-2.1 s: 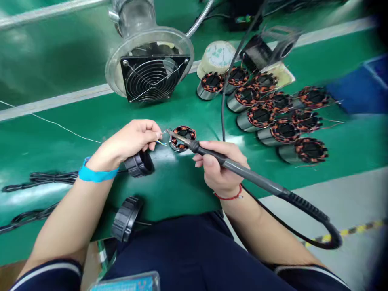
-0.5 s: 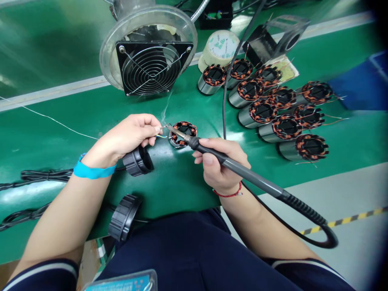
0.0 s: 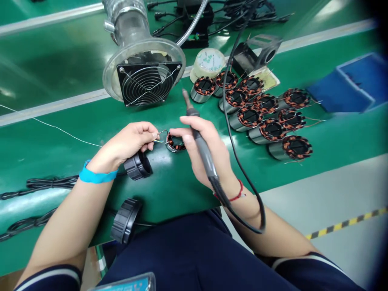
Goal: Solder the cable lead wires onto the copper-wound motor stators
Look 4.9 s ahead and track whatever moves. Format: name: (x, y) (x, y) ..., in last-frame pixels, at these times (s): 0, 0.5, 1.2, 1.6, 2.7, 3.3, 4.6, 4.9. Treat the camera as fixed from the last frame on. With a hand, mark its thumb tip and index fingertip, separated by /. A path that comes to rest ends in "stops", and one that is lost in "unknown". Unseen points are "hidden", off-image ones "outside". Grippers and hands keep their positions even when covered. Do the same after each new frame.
soldering iron: (202, 147) (186, 145) (180, 142) (191, 145) (183, 138) (227, 176) (222, 175) (219, 164)
left hand: (158, 136)/(159, 140) (158, 136)/(159, 138) (158, 139)/(156, 139) (166, 142)/(159, 145) (157, 137)/(153, 141) stops
right hand: (183, 139)/(176, 119) (174, 142)/(168, 125) (166, 144)/(162, 124) (169, 142)/(175, 115) (171, 133)/(169, 114) (196, 163)/(198, 156) (194, 165)/(197, 154) (194, 149)/(190, 129)

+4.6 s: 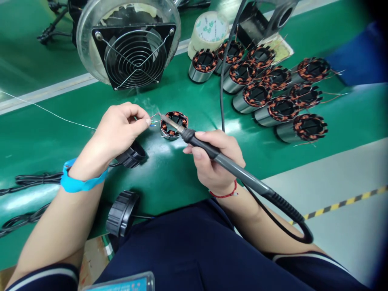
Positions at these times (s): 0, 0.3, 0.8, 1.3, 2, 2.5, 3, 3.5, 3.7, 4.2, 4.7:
soldering iron: (224, 161) (220, 148) (181, 136) (178, 130) (192, 133) (182, 130) (238, 176) (228, 176) stops
left hand: (149, 121)/(148, 125) (149, 120)/(148, 124) (148, 121)/(147, 124) (151, 121)/(153, 126) (148, 128)/(150, 132) (150, 127)/(152, 130) stops
right hand: (191, 151)/(194, 138) (190, 132)/(185, 107) (165, 134)/(160, 111) (163, 128)/(159, 105) (171, 127)/(165, 104) (168, 125)/(162, 103) (198, 161)/(202, 150) (191, 161)/(195, 152) stops

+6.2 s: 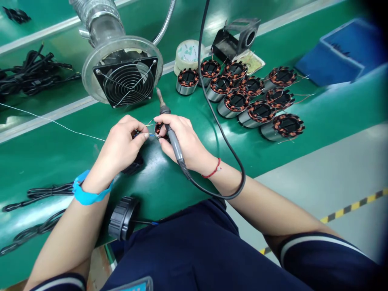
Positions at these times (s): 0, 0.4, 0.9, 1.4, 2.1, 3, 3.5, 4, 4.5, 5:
soldering iron: (173, 138) (179, 137) (170, 142) (175, 137) (178, 135) (177, 138) (184, 139) (176, 148) (180, 135) (176, 134)
copper-wound motor stator: (161, 131) (163, 131) (162, 140) (168, 143) (167, 142) (165, 140) (169, 139) (169, 138) (172, 134) (168, 131)
black end cap with cable: (133, 163) (130, 162) (124, 168) (140, 165) (141, 158) (139, 148) (146, 146) (145, 143) (145, 145) (139, 143)
left hand: (146, 134)/(147, 137) (141, 133)/(138, 125) (145, 135)/(133, 155) (153, 136)/(147, 139) (154, 135)/(145, 139) (143, 132)/(139, 136) (159, 132)/(160, 136) (142, 135)/(146, 137) (159, 139)/(160, 143) (161, 136)/(154, 148)
right hand: (163, 140)/(154, 123) (171, 136)/(161, 120) (162, 149)/(152, 126) (163, 130)/(157, 117) (162, 130)/(157, 115) (162, 134)/(157, 120) (168, 131)/(163, 117) (166, 143)/(156, 128) (167, 142)/(165, 117) (166, 131)/(160, 118)

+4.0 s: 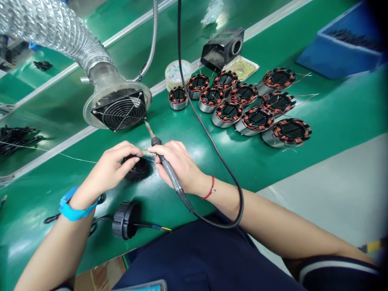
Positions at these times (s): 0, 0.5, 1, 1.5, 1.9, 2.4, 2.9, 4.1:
soldering iron: (168, 167) (171, 155) (169, 154) (180, 122) (173, 119) (187, 161) (163, 172) (170, 162)
copper-wound motor stator: (161, 159) (163, 155) (161, 151) (108, 146) (101, 144) stops
copper-wound motor stator: (178, 98) (178, 98) (178, 98) (178, 98) (169, 108) (161, 152) (153, 170) (159, 160)
black end cap with cable: (137, 168) (138, 169) (133, 167) (88, 161) (89, 165) (86, 169) stops
left hand: (137, 158)/(142, 158) (154, 159)/(155, 162) (155, 156)/(151, 166) (82, 138)/(88, 143) (100, 177)/(91, 167) (96, 222)/(91, 234) (133, 168)/(135, 176) (147, 171)/(151, 175)
right hand: (159, 163)/(148, 151) (161, 162)/(154, 141) (160, 151)/(153, 141) (180, 129)/(171, 122) (168, 125)/(163, 118) (178, 163)/(169, 163) (158, 179)/(143, 168) (159, 170)/(151, 152)

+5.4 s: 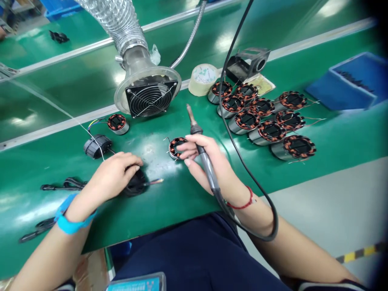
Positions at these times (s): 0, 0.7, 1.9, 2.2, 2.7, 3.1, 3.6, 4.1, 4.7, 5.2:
soldering iron: (205, 160) (177, 165) (181, 164) (188, 165) (229, 165) (227, 162) (226, 163) (224, 162) (224, 166) (218, 161)
black end cap with cable: (135, 183) (128, 181) (134, 175) (134, 172) (138, 171) stops
left hand: (138, 165)/(142, 166) (118, 148)/(136, 144) (152, 166)/(153, 171) (154, 152)/(151, 158) (159, 147)/(158, 152) (159, 147)/(158, 152) (157, 147)/(158, 151) stops
right hand: (187, 161)/(185, 140) (159, 166)/(160, 147) (157, 164)/(163, 141) (171, 159)/(168, 140) (200, 159)/(200, 149) (198, 157)/(199, 147) (196, 158)/(197, 148) (198, 159)/(199, 147) (197, 160)/(195, 151) (194, 155)/(194, 137)

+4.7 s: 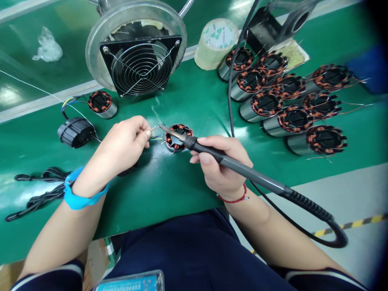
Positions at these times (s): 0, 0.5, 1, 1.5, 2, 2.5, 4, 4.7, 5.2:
soldering iron: (233, 165) (227, 160) (187, 145) (185, 143) (190, 144) (190, 145) (233, 185) stops
left hand: (148, 134)/(148, 139) (148, 134)/(149, 138) (150, 133)/(149, 139) (150, 135)/(148, 139) (150, 139)/(153, 144) (149, 139)/(152, 145) (150, 141)/(150, 147) (149, 139)/(149, 145) (149, 139)/(149, 143)
right hand: (197, 155)/(196, 144) (194, 149)/(197, 124) (169, 137)/(164, 114) (165, 140)/(165, 115) (163, 139)/(169, 112) (163, 139)/(165, 114) (195, 170)/(198, 159) (194, 174)/(196, 162) (195, 173)/(199, 160)

